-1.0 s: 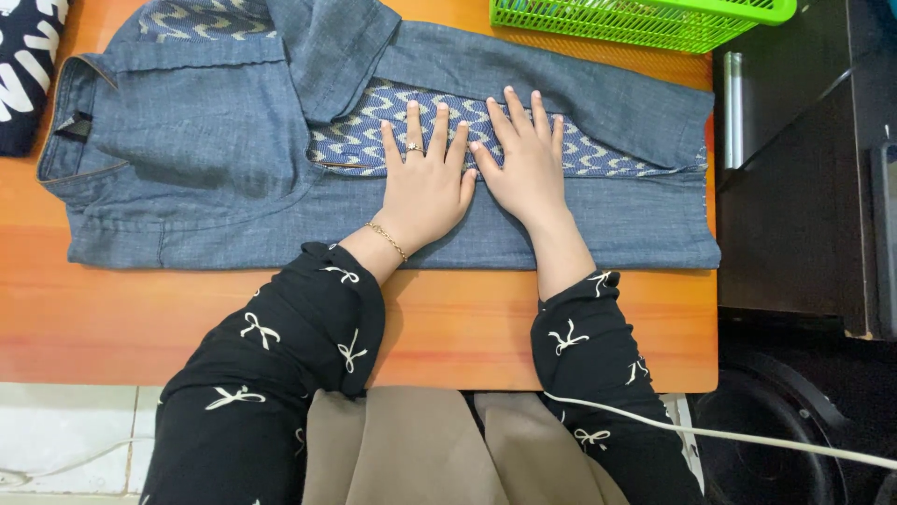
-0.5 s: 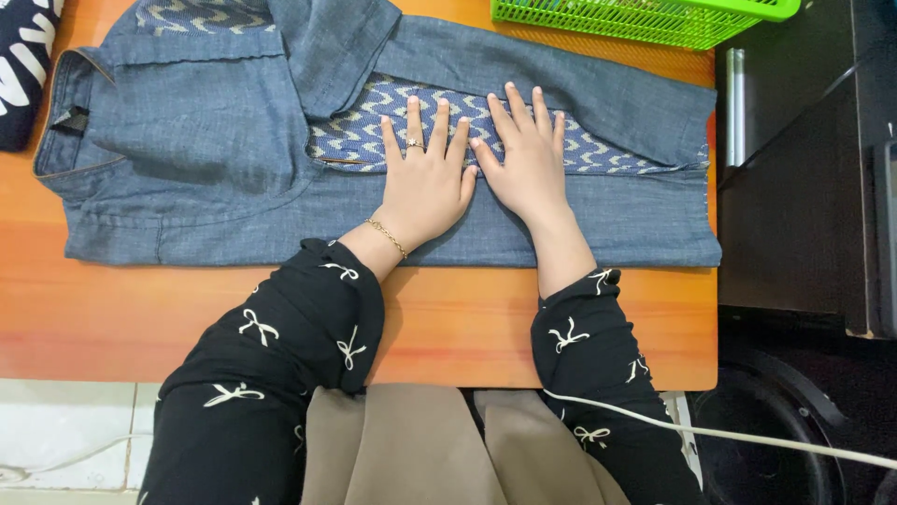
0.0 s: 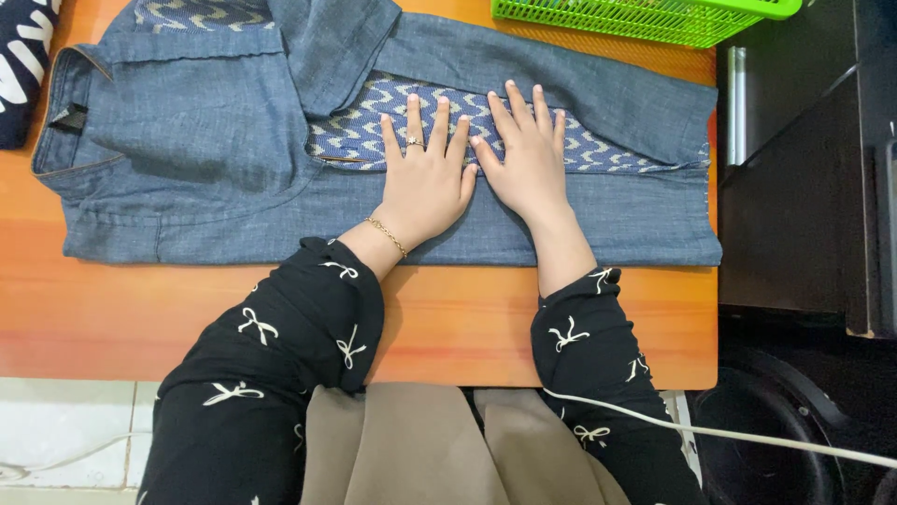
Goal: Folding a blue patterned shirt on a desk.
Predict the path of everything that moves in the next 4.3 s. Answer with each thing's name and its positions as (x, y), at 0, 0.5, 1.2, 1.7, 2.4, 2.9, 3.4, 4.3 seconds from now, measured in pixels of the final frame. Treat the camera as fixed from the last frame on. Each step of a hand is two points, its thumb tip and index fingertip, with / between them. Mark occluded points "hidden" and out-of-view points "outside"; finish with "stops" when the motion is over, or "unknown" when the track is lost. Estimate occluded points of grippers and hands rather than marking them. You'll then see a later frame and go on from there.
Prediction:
blue patterned shirt: (371, 151) (371, 151) (371, 151) (371, 151) (371, 151) (366, 143) (360, 143) (391, 148)
left hand: (472, 169)/(463, 119) (472, 170)/(463, 120) (478, 183)/(473, 129) (214, 164)/(148, 92) (178, 156)/(111, 100) (107, 53)/(71, 22) (158, 50)/(153, 52) (388, 237)/(371, 211)
right hand: (476, 142)/(492, 96) (476, 143)/(491, 97) (480, 146)/(494, 96) (416, 195)/(415, 136) (617, 171)/(638, 161) (615, 161)/(645, 147) (620, 153)/(647, 135) (621, 147)/(646, 133)

